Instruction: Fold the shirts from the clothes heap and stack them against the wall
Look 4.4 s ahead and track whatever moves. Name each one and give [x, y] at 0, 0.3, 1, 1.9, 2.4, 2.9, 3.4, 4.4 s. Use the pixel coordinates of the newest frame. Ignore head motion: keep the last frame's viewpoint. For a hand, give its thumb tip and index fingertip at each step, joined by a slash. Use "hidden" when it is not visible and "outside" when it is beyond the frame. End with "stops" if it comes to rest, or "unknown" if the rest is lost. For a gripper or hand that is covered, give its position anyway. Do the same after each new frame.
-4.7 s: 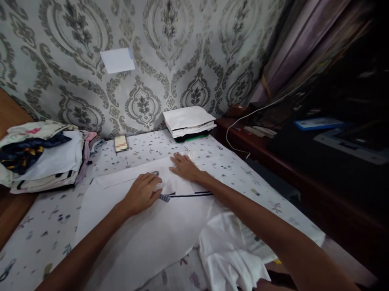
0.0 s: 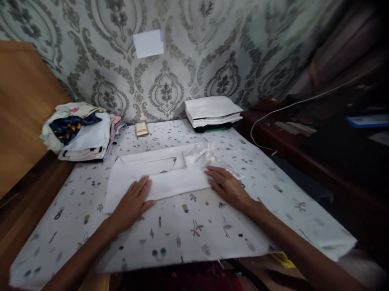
white shirt with dark striped trim: [161, 173] [168, 169] [168, 172] [169, 175] [163, 174] [162, 177] [163, 174] [169, 173]
left hand: [151, 199]/[151, 181] [170, 177]/[171, 171] [176, 147]/[178, 148] [188, 149]/[189, 149] [185, 156]/[185, 149] stops
right hand: [210, 179]/[205, 173] [215, 174]/[210, 172] [219, 172]/[212, 171] [212, 165]/[205, 166] [196, 154]/[197, 147] [195, 153]/[199, 146] [203, 141]/[203, 139] [239, 174]/[240, 177]

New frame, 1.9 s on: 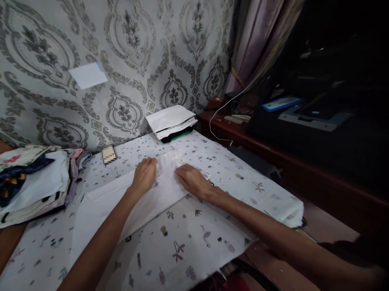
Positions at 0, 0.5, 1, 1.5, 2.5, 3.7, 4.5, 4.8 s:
white shirt with dark striped trim: [140, 200] [137, 199] [136, 204] [138, 199] [142, 196] [138, 199] [149, 196] [128, 201]
left hand: [153, 167]/[157, 165] [155, 173]/[155, 165] [153, 173]/[154, 165] [154, 173]/[153, 165] [154, 174]/[154, 166] [127, 165]/[130, 164] [165, 151]/[162, 150] [129, 170]/[131, 165]
right hand: [178, 175]/[174, 179] [165, 168]/[165, 160] [164, 167]/[167, 158] [168, 153]/[169, 150] [204, 176]/[207, 178] [203, 179]/[205, 175] [188, 175]/[192, 178] [142, 217]/[141, 222]

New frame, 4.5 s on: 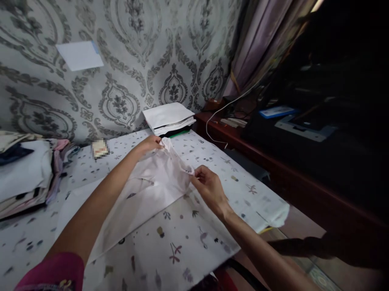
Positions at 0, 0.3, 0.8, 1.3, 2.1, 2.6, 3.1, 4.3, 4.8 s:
white shirt with dark striped trim: [145, 196] [122, 201] [117, 210] [113, 210] [110, 209] [111, 206] [114, 207] [120, 205] [112, 210]
left hand: [163, 149]/[160, 147] [123, 167]/[126, 162] [114, 171]/[117, 172] [108, 182]/[109, 176] [113, 228]/[121, 229] [120, 232]/[123, 232] [118, 191]/[122, 182] [146, 163]/[145, 155] [143, 192]/[127, 177]
right hand: [189, 175]/[193, 179] [139, 218]/[138, 225] [133, 223]/[130, 227] [126, 235]/[121, 235] [146, 216]/[146, 220] [147, 217]/[145, 221] [119, 247]/[111, 235] [159, 204]/[157, 191] [156, 200]/[163, 202]

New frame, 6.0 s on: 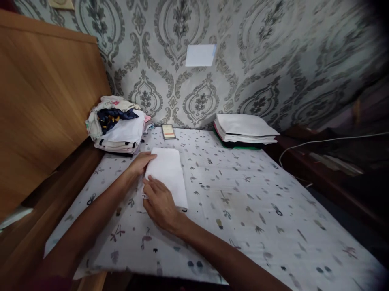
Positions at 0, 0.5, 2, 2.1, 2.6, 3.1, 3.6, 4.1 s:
white shirt with dark striped trim: [164, 178] [158, 177] [165, 174] [161, 181] [159, 184] [161, 179] [163, 182] [162, 183]
left hand: [160, 156]/[158, 156] [144, 157]/[143, 157] [170, 150]/[173, 150] [166, 153]/[169, 153] [175, 205]/[178, 204] [174, 184]/[172, 187] [164, 193]/[157, 178] [163, 213]/[160, 187]
right hand: [147, 197]/[138, 190] [134, 201]/[127, 195] [141, 201]/[136, 186] [160, 176]/[151, 169] [159, 171]/[154, 167] [159, 176]/[154, 169] [143, 160]/[139, 158] [152, 156]/[155, 150]

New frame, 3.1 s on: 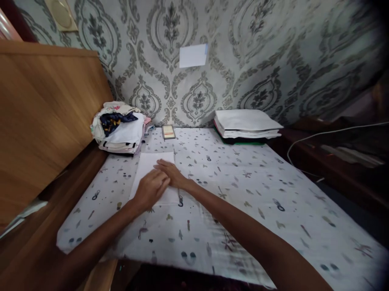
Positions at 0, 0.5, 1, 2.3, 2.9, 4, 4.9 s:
white shirt with dark striped trim: [154, 174] [159, 180] [159, 180] [180, 180] [246, 127] [247, 117] [249, 116]
plain white shirt: [126, 132] [126, 132] [126, 132] [126, 132] [126, 132] [126, 132] [137, 130]
left hand: [168, 179]/[168, 182] [162, 189]/[156, 175] [160, 206]/[158, 183] [171, 169]/[169, 167] [232, 126]/[224, 115] unknown
right hand: [158, 173]/[154, 167] [143, 159]/[140, 157] [151, 155]/[155, 150] [206, 180]/[202, 176] unknown

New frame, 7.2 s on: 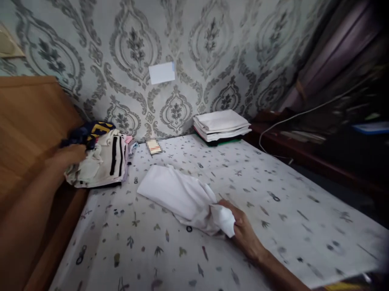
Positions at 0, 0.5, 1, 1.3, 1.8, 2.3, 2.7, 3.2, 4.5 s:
plain white shirt: [184, 198] [229, 196] [227, 218] [233, 222] [228, 219] [195, 200] [205, 202] [202, 210] [192, 205]
navy and yellow garment: [107, 143] [88, 137] stops
right hand: [219, 211]/[211, 214] [306, 190]/[286, 182] [254, 157]/[252, 155] [258, 208]/[235, 194] [236, 180]/[232, 181] [199, 144]/[197, 141] [248, 184]/[246, 183] [271, 247]/[279, 257] [192, 157]/[187, 157]

